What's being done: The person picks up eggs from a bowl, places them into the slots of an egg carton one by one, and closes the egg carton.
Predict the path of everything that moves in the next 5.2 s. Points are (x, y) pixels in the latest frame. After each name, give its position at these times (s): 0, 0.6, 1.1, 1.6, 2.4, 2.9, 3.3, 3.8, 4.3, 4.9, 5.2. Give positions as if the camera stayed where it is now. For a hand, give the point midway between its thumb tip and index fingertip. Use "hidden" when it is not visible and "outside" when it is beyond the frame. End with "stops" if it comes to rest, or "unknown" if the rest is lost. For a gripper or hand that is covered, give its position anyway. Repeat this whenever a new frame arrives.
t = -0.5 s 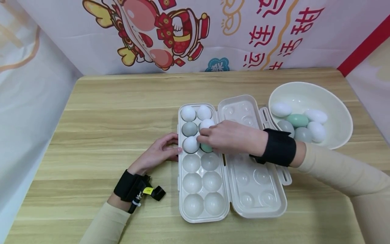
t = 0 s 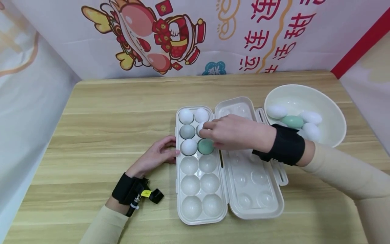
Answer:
white egg: (277, 111) (277, 111) (277, 111) (277, 111) (278, 109) (278, 111) (277, 112) (278, 104) (279, 97) (277, 93) (272, 94)
right hand: (207, 141) (216, 129) (248, 117) (269, 111) (271, 111) (270, 113) (270, 112) (272, 106) (275, 99) (274, 96) (270, 96)

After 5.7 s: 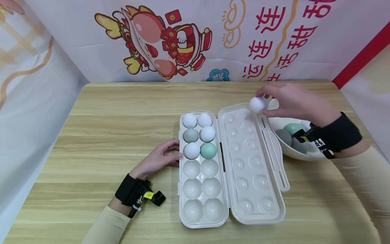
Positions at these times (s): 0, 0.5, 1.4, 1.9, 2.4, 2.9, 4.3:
white egg: (258, 104) (252, 103) (228, 105) (217, 120) (208, 133) (200, 148) (191, 169)
right hand: (256, 107) (250, 105) (225, 109) (214, 123) (208, 134) (200, 150) (189, 164)

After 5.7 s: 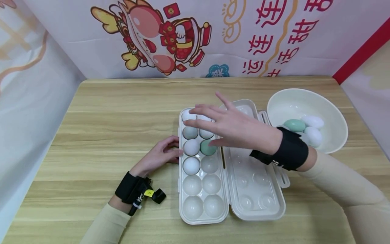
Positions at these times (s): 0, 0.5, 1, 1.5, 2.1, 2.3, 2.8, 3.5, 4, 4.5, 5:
green egg: (294, 125) (294, 125) (294, 125) (294, 125) (294, 125) (294, 125) (294, 125) (294, 125) (288, 125) (288, 120) (285, 116)
right hand: (196, 137) (207, 126) (227, 113) (240, 110) (263, 104) (271, 104) (276, 117) (282, 127) (282, 131) (280, 127) (278, 123)

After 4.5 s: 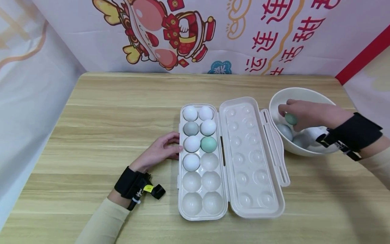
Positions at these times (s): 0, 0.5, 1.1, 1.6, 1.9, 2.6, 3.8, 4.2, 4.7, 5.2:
green egg: (292, 119) (291, 114) (284, 119) (274, 117) (268, 116) (245, 122) (216, 145) (210, 152) (206, 161) (206, 162)
right hand: (282, 126) (281, 122) (274, 126) (265, 124) (258, 123) (239, 126) (215, 146) (209, 151) (204, 159) (203, 159)

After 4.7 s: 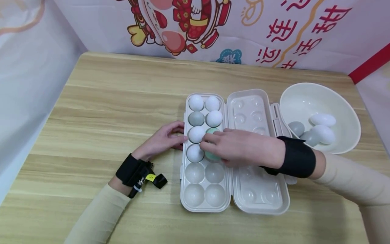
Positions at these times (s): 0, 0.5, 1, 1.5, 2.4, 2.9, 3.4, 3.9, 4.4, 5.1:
right hand: (210, 153) (210, 153) (207, 151) (208, 153) (209, 144) (226, 124) (250, 109) (282, 96) (315, 87) (320, 106)

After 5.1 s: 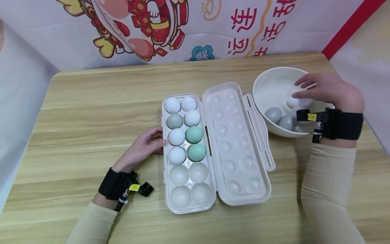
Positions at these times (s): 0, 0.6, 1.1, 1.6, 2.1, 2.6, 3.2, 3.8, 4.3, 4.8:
white egg: (299, 102) (299, 101) (294, 100) (293, 98) (289, 89) (283, 80) (256, 86) (230, 82) (210, 86) (188, 108)
right hand: (291, 90) (292, 97) (287, 100) (286, 99) (281, 90) (276, 81) (253, 88) (227, 87) (207, 90) (185, 113)

